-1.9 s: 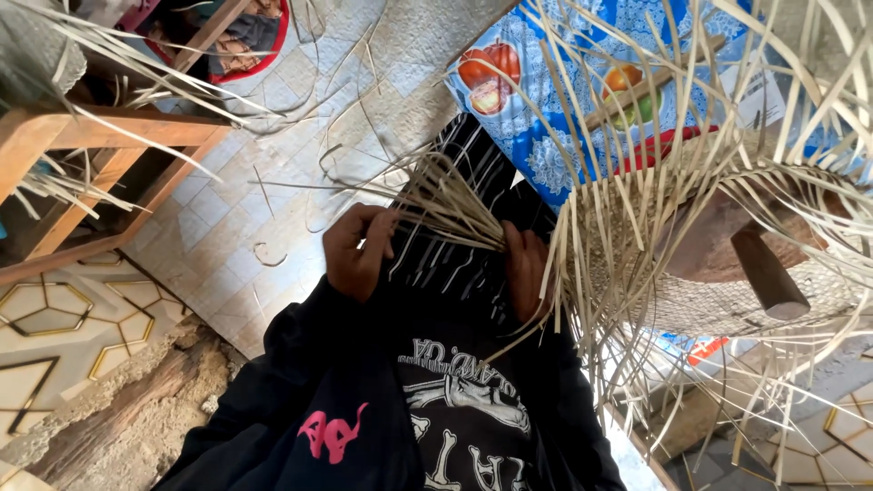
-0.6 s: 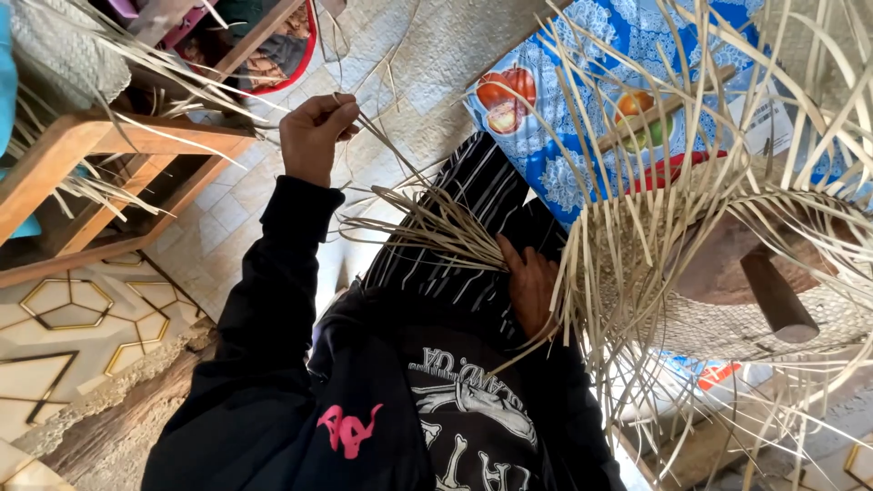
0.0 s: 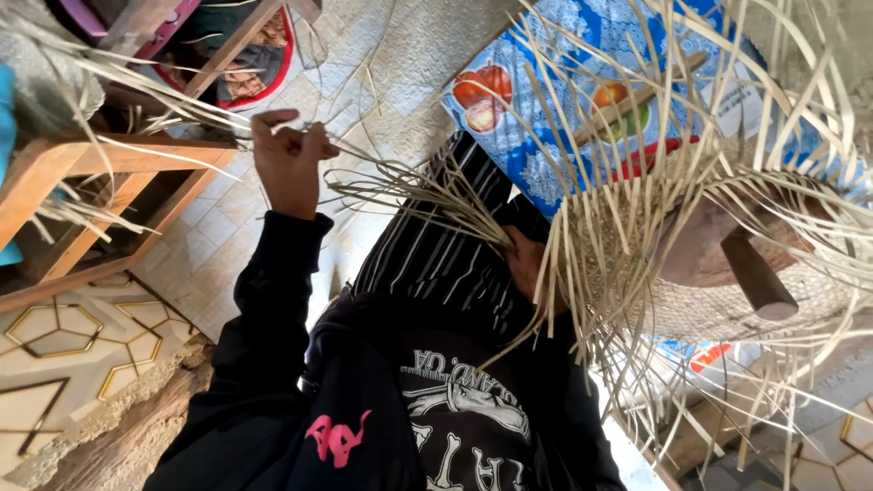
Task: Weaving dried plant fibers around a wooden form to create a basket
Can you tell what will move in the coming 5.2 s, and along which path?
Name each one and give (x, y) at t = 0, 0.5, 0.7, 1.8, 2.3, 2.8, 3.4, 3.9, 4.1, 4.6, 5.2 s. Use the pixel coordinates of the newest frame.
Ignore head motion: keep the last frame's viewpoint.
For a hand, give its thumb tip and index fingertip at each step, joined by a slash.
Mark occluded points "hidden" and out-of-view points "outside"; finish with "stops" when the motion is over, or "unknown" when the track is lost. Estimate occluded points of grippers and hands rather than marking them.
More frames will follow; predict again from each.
bundle of dried fiber strips: (475, 224) (475, 214) (479, 218) (486, 232) (493, 231) (500, 232) (492, 229) (501, 224) (497, 227) (483, 232) (488, 236)
thin dried fiber strand: (357, 153) (316, 139) (298, 133) stops
left hand: (320, 125)/(302, 120) (359, 145)/(345, 128) (444, 183)/(447, 180) (495, 212)/(478, 214) (493, 211)/(491, 210) (504, 197)/(500, 211) (476, 229)/(483, 231) (507, 230)/(498, 232) (503, 221)/(496, 222) (503, 212)/(495, 214) (506, 219)/(494, 223)
right hand: (505, 243)/(497, 225) (502, 230)/(497, 237) (509, 231)/(501, 234) (501, 245)/(509, 218) (509, 253)/(501, 234) (510, 257)/(501, 237) (506, 249)/(505, 236) (518, 243)/(517, 222) (504, 246)/(504, 225) (506, 245)/(501, 220) (508, 237)/(517, 213)

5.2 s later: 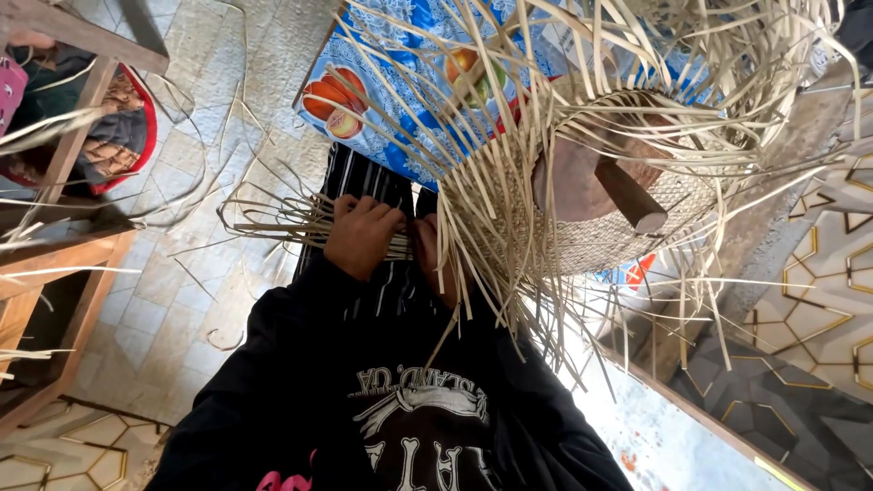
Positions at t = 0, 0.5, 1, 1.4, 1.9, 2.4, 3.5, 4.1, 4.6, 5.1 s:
bundle of dried fiber strips: (393, 240) (401, 245) (403, 247) (415, 246) (414, 265) (417, 266) (402, 261) (412, 254) (417, 256) (396, 244)
left hand: (403, 219)/(393, 226) (404, 218)/(394, 227) (404, 222)/(400, 229) (426, 233)/(404, 230) (420, 263)/(400, 270) (425, 278)/(396, 273) (435, 266)/(405, 271) (434, 263)/(410, 260) (449, 273)/(438, 253) (431, 265)/(422, 255)
right hand: (414, 234)/(415, 207) (477, 283)/(491, 274) (603, 346)/(604, 348) (728, 426)/(747, 426) (488, 308)/(485, 288) (514, 303)/(523, 297) (488, 301)/(496, 303) (617, 356)/(616, 361) (451, 310)/(444, 281) (453, 278)/(450, 266)

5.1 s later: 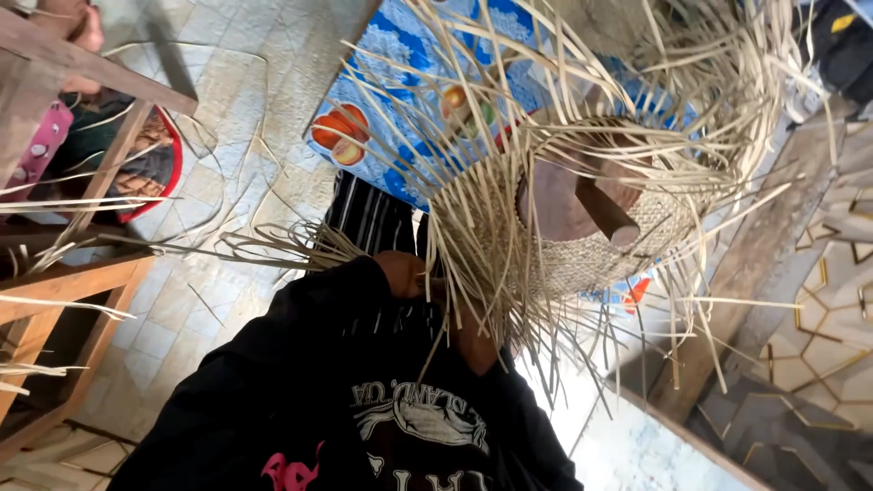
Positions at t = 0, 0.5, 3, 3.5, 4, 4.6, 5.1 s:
bundle of dried fiber strips: (396, 270) (382, 270) (370, 266) stops
long dried fiber strip: hidden hidden (408, 327) (365, 270) (429, 300) (459, 247) (456, 260)
left hand: (428, 290)/(420, 282) (430, 290)/(426, 277) (392, 342)/(399, 337) (317, 256)/(323, 242) (324, 305)/(337, 312) (396, 247)/(404, 246) (449, 262)/(451, 268)
right hand: (448, 303)/(445, 290) (460, 344)/(459, 339) unknown

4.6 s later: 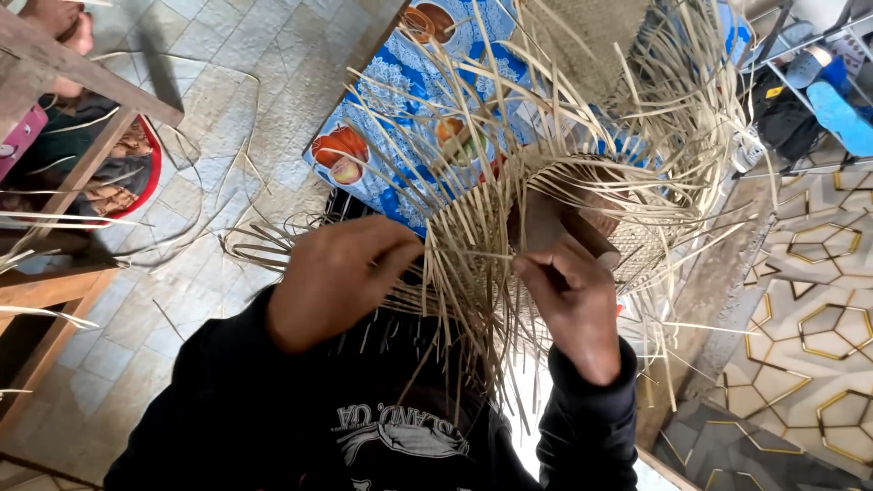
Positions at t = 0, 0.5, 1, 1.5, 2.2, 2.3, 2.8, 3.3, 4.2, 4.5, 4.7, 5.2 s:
long dried fiber strip: (471, 252) (469, 263) (439, 287) (391, 159) (521, 328) (514, 332) (441, 285) (367, 306) (506, 339) (500, 306) (518, 286) (500, 247)
left hand: (415, 249)/(422, 248) (464, 264)/(465, 270) (297, 338)/(292, 298) (445, 468)/(423, 485) (497, 341)/(516, 325) (492, 342)/(509, 327) (332, 185)/(338, 183) (45, 111)/(78, 113) (455, 310)/(456, 308) (328, 186)/(330, 193) (308, 185)/(311, 190) (479, 248)/(490, 247)
right hand: (518, 263)/(521, 266) (475, 265)/(468, 261) (568, 253)/(561, 258) (540, 260)/(538, 272) (521, 332)/(524, 343) (522, 333)/(518, 344) (525, 364)/(539, 384) (567, 380)/(567, 400) (545, 375)/(552, 394) (676, 422)/(699, 442) (745, 370)/(767, 419) (504, 251)/(500, 234)

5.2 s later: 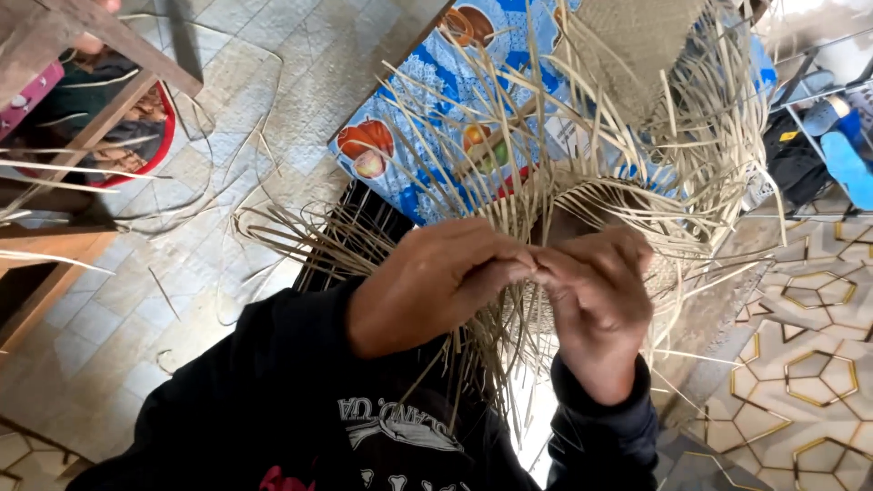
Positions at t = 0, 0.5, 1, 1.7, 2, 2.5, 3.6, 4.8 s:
long dried fiber strip: (535, 266) (432, 229) (466, 221) (457, 221) (460, 220) (456, 222) (456, 223) (450, 274)
left hand: (517, 266)/(526, 265) (374, 236)/(370, 232) (458, 220)/(451, 221) (454, 221)/(458, 219) (456, 224)/(457, 217) (454, 220)/(456, 216) (445, 218)/(453, 236) (447, 227)/(456, 232)
right hand: (537, 270)/(534, 252) (480, 214)/(487, 214) (479, 220)/(484, 217) (463, 220)/(475, 219) (462, 219)/(474, 217) (459, 221)/(467, 219) (558, 184)/(559, 179) (466, 207)/(447, 212)

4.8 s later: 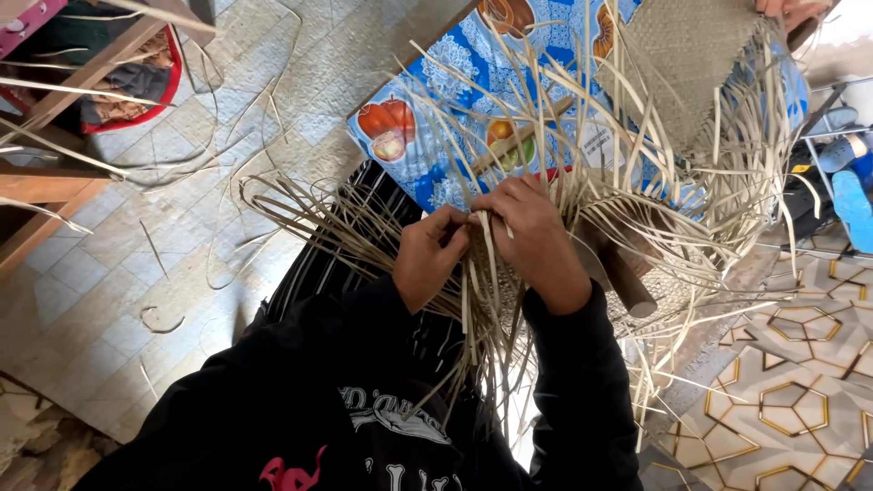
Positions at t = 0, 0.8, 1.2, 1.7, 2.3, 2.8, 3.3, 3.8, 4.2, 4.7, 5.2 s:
long dried fiber strip: (464, 273) (370, 380) (359, 385) (351, 394) (355, 360) (357, 345) (359, 333) (360, 343) (354, 340) (366, 370) (346, 391)
left hand: (465, 224)/(474, 230) (472, 214)/(480, 215) (477, 211)/(488, 216) (485, 206)/(492, 211) (487, 207)/(492, 212) (487, 208)/(493, 214) (502, 206)/(499, 205) (499, 209)/(497, 210) (503, 205)/(497, 218) (508, 205)/(498, 221) (473, 116)/(470, 162)
right hand: (489, 206)/(470, 209) (495, 220)/(483, 220) (494, 219)/(478, 215) (499, 233)/(492, 230) (505, 234)/(497, 229) (493, 199)/(508, 195) (516, 230)/(503, 224) (507, 178)/(516, 183) (511, 242)/(512, 245) (500, 249)/(508, 249) (484, 260)/(506, 264)

